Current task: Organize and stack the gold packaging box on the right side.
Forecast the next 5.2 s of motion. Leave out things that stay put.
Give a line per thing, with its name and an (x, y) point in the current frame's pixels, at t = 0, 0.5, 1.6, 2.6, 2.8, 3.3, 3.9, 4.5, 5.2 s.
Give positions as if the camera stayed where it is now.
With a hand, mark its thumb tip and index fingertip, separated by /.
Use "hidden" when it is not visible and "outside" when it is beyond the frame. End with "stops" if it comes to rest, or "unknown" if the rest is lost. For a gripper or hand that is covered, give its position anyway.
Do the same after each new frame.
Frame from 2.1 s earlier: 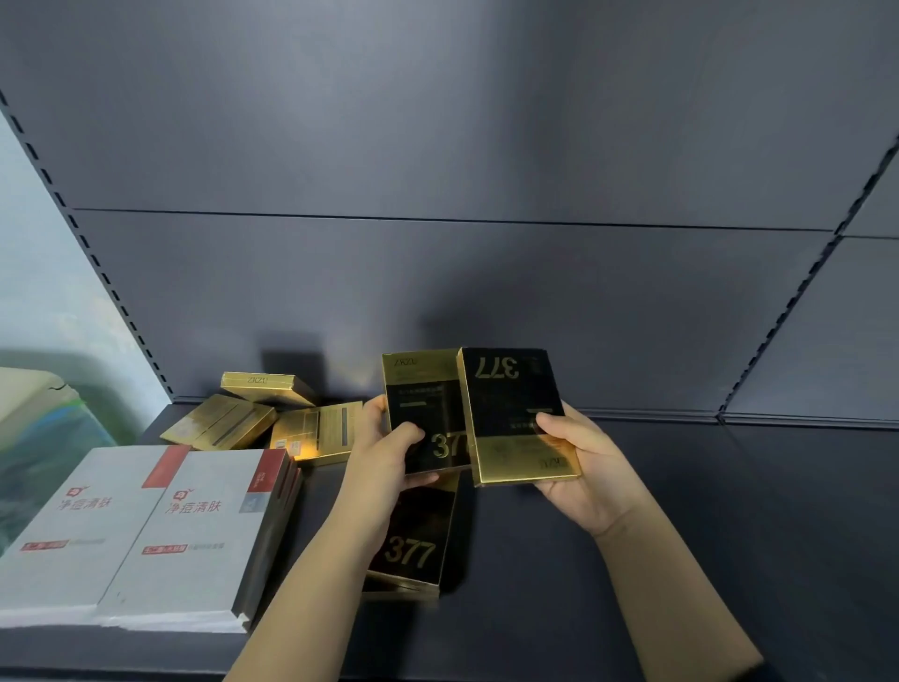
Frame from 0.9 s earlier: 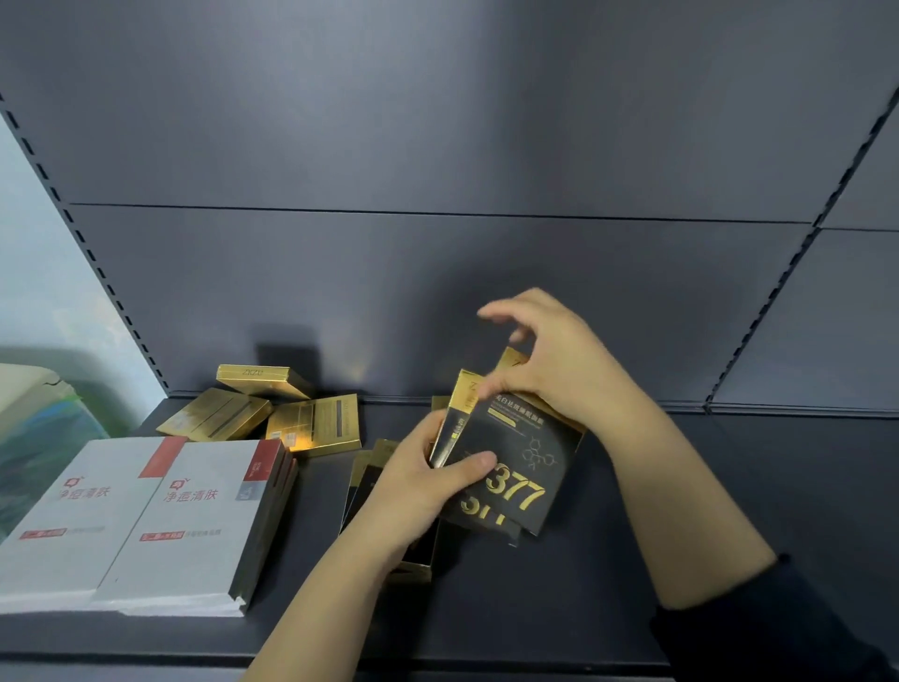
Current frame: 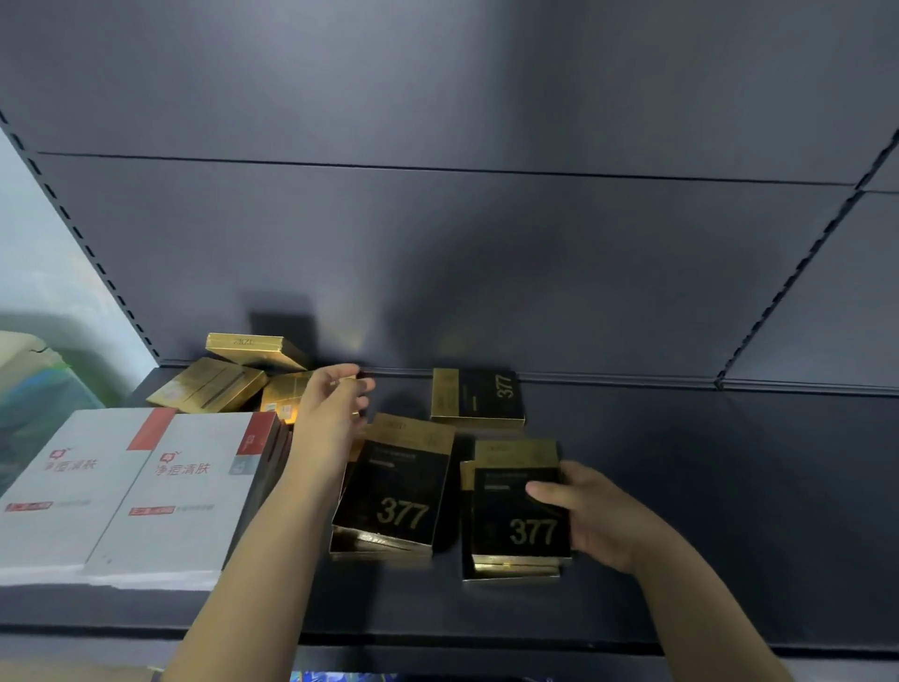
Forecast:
black and gold 377 box: (518, 499) (504, 526) (504, 526) (504, 526) (504, 526) hidden hidden hidden hidden
black and gold 377 box: (478, 395) (474, 392) (470, 344) (473, 412) (506, 481) (480, 508) stops
black and gold 377 box: (257, 350) (257, 350) (257, 350) (257, 350) (257, 350) (257, 350) (252, 344) (302, 302) (473, 363)
black and gold 377 box: (208, 385) (208, 385) (208, 385) (208, 385) (208, 385) (208, 385) (199, 366) (145, 295) (351, 362)
left hand: (367, 378)/(362, 366) (323, 396)/(323, 388) (439, 375)/(428, 376) (454, 439)/(432, 414) (370, 394)/(354, 384) (246, 353)/(212, 339) (233, 405)/(214, 372) (159, 258)/(159, 277) (343, 312)/(347, 331)
right hand: (523, 493)/(517, 478) (475, 416)/(504, 356) (486, 336)/(480, 328) (499, 392)/(499, 356) (515, 451)/(508, 423) (462, 382)/(471, 370) (273, 356)/(282, 339) (356, 350)/(320, 295) (488, 390)/(507, 315)

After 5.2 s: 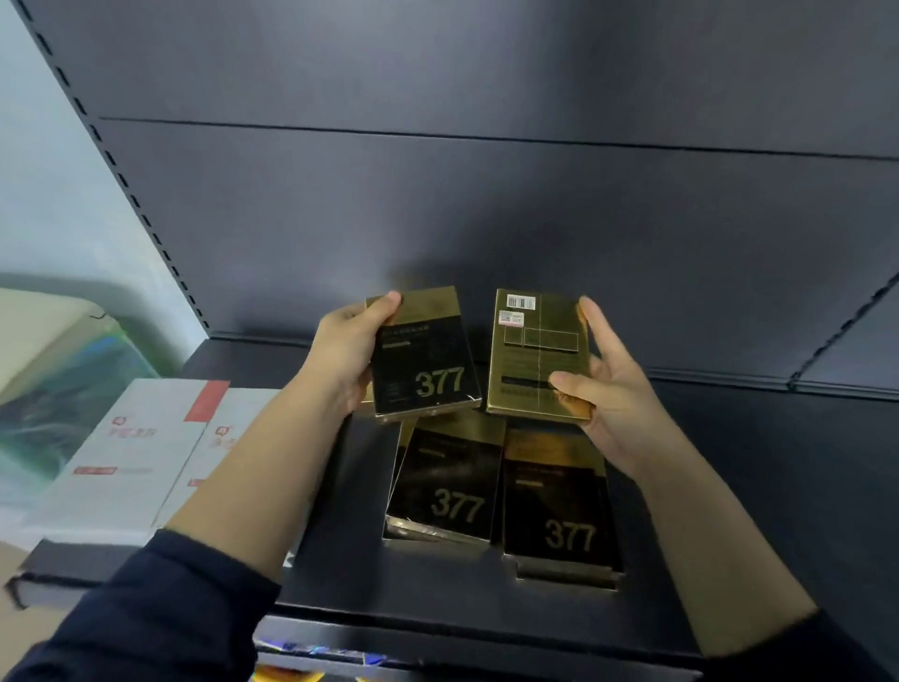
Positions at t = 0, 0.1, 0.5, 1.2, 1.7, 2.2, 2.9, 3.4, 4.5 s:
black and gold 377 box: (539, 354) (546, 374) (572, 414) (624, 399) (588, 439) (612, 474) (604, 508) (574, 510) (596, 519)
black and gold 377 box: (423, 352) (442, 366) (463, 396) (471, 414) (467, 424) (451, 444) (452, 465) (456, 466) (463, 465)
black and gold 377 box: (347, 373) (347, 373) (347, 373) (347, 373) (347, 373) (347, 373) (347, 373) (347, 373) (394, 315)
left hand: (401, 293)/(403, 313) (417, 305)/(420, 325) (429, 323)/(439, 318) (428, 330)/(450, 340) (436, 342)/(458, 353) (428, 350)/(447, 366) (442, 369)/(445, 396) (439, 390)/(447, 393) (418, 317)/(397, 263)
right hand: (552, 383)/(575, 304) (555, 399)/(581, 317) (574, 432)/(604, 347) (623, 401)/(614, 366) (595, 423)/(595, 415) (619, 407)/(606, 389) (605, 422)/(602, 421) (579, 446)/(572, 407) (621, 441)/(619, 429)

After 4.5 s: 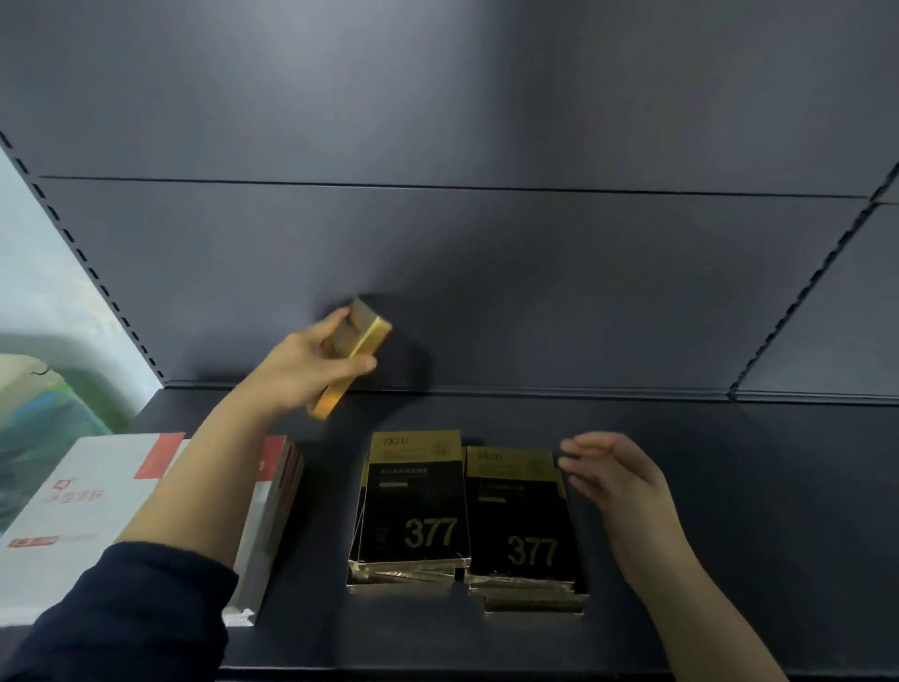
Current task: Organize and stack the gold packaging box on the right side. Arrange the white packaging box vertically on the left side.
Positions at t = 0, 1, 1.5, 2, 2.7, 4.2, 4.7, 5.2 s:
black and gold 377 box: (414, 498) (414, 498) (411, 502) (503, 488) (555, 496) stops
black and gold 377 box: (350, 356) (545, 476) (517, 509) (603, 496) (643, 498) (643, 498) (643, 498) hidden
stack of black and gold 377 boxes: (405, 572) (405, 572) (404, 577) (507, 564) (513, 546) (513, 546) hidden hidden
white box with red corner: (77, 513) (77, 513) (77, 513) (77, 513) (77, 513) (205, 526) (231, 514) (186, 371)
white box with red corner: (253, 520) (253, 520) (253, 520) (253, 520) (253, 520) (392, 524) (488, 523) (488, 523)
left hand: (375, 356)/(352, 304) (436, 413)/(443, 396) (403, 493)/(413, 467) (491, 482)/(491, 458) (424, 465)/(439, 457) (186, 510)/(199, 487) (207, 510)/(209, 487) (161, 363)/(175, 343)
right hand: (573, 462)/(570, 451) (547, 430)/(549, 403) (528, 467)/(541, 431) (607, 481)/(587, 450) (455, 449)/(465, 398) (326, 498)/(382, 434) (291, 454)/(323, 406) (268, 452)/(294, 413)

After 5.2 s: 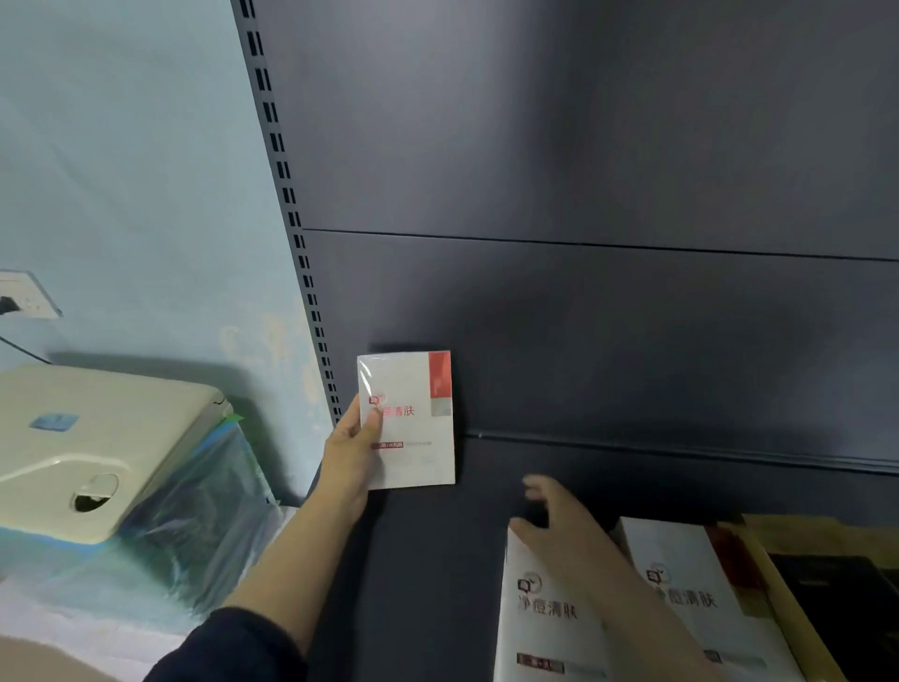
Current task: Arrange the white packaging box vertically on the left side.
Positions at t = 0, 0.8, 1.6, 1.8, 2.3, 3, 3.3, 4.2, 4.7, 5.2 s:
white box with red corner: (407, 419) (391, 391) (395, 345) stops
white box with red corner: (555, 612) (543, 587) (466, 525) (424, 456) (387, 418) (387, 415) (388, 414) (395, 364) stops
white box with red corner: hidden hidden (513, 589) (513, 589) (513, 589) (513, 589) (534, 592) (465, 543) (377, 450) (389, 440)
left hand: (380, 409)/(388, 389) (366, 390)/(370, 384) (471, 494)/(475, 482) (413, 434)/(423, 424) (362, 397)/(333, 372) (359, 396)/(345, 376) (359, 397)/(354, 391) (453, 531)/(458, 524) (361, 450)/(358, 442) (371, 441)/(348, 444)
right hand: (510, 513)/(517, 469) (520, 594)/(521, 540) (471, 456)/(468, 427) (460, 407)/(474, 380) (502, 459)/(502, 442) (521, 494)/(514, 478) (502, 597)/(510, 523) (503, 431)/(514, 421) (515, 505)/(509, 493) (584, 521)/(565, 511)

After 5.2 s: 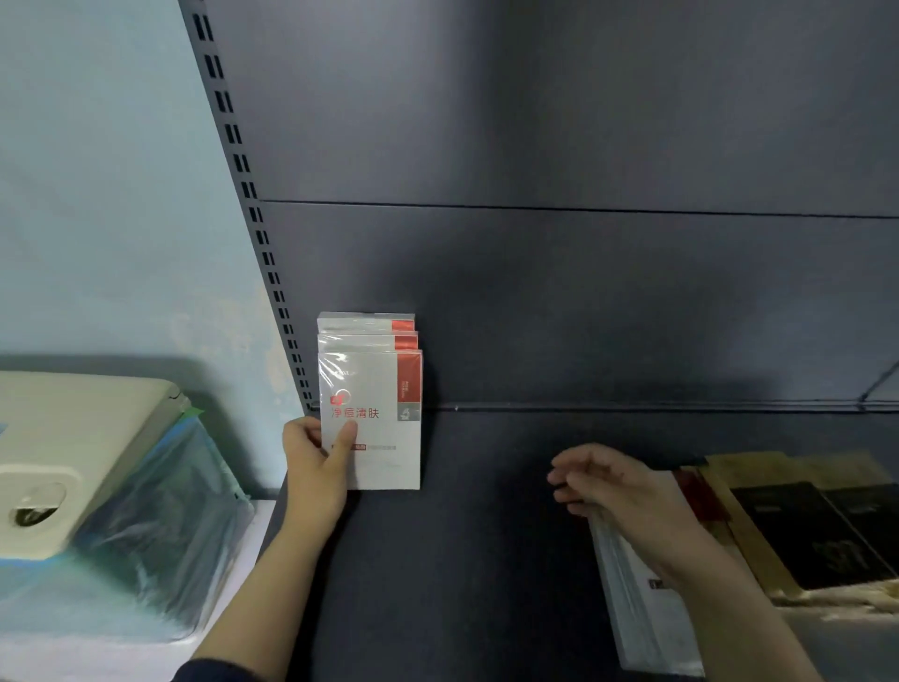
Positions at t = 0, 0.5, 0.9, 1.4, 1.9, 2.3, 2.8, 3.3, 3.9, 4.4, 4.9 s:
white box with red corner: (371, 419) (373, 360) stops
white box with red corner: (674, 570) (698, 573) (642, 538) (485, 495) (360, 453) (371, 443) (371, 378) stops
white box with red corner: hidden hidden (672, 560) (672, 560) (672, 560) (672, 560) (682, 572) (624, 559) (450, 506) (377, 484) (375, 394)
left hand: (350, 422)/(327, 427) (439, 492)/(430, 479) (619, 563)/(603, 521) (457, 520)/(459, 491) (331, 463)/(328, 426) (339, 445)/(337, 408) (448, 510)/(457, 488) (588, 549)/(586, 509) (406, 506)/(413, 476) (320, 481)/(327, 452) (317, 488)/(310, 478)
right hand: (569, 478)/(551, 470) (630, 538)/(628, 495) (573, 480)/(580, 441) (521, 477)/(508, 472) (469, 502)/(455, 493) (515, 512)/(503, 500) (626, 510)/(627, 479) (573, 490)/(592, 464) (481, 464)/(460, 464) (416, 468)/(415, 447) (473, 462)/(480, 440)

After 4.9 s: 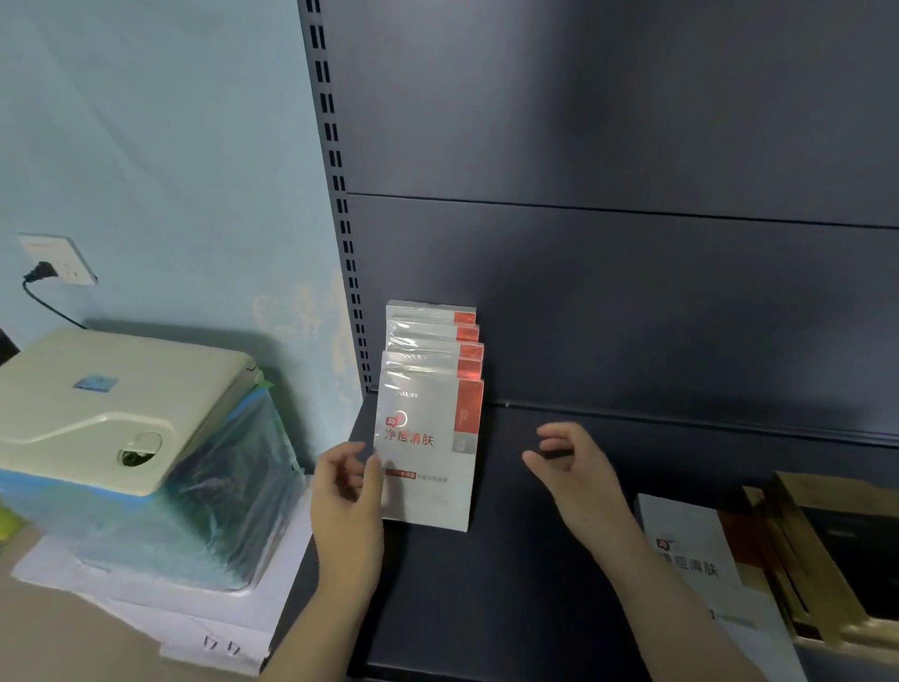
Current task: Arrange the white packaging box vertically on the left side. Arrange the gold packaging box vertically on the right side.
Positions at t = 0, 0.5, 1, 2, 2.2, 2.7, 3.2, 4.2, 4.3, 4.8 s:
black and gold 377 box: (850, 548) (850, 548) (850, 548) (850, 548) (850, 548) (850, 548) (850, 548) (850, 548) (850, 548) (802, 539)
white box with red corner: (719, 579) (726, 600) (722, 596) (421, 470) (433, 466) (423, 457) (420, 457) (410, 455) stops
left hand: (377, 459)/(373, 448) (634, 582)/(631, 538) (696, 625)/(674, 564) (374, 472)/(358, 437) (389, 440)/(401, 425) (367, 414)/(415, 426) (367, 380)/(407, 400) (495, 303)/(520, 291) (582, 316)/(601, 309) outside/(821, 524)
right hand: (524, 453)/(533, 432) (705, 528)/(695, 509) (711, 531)/(690, 510) (447, 466)/(474, 427) (434, 469)/(448, 422) (425, 443)/(456, 401) (440, 412)/(448, 389) (605, 399)/(590, 377) (655, 399)/(632, 381) outside

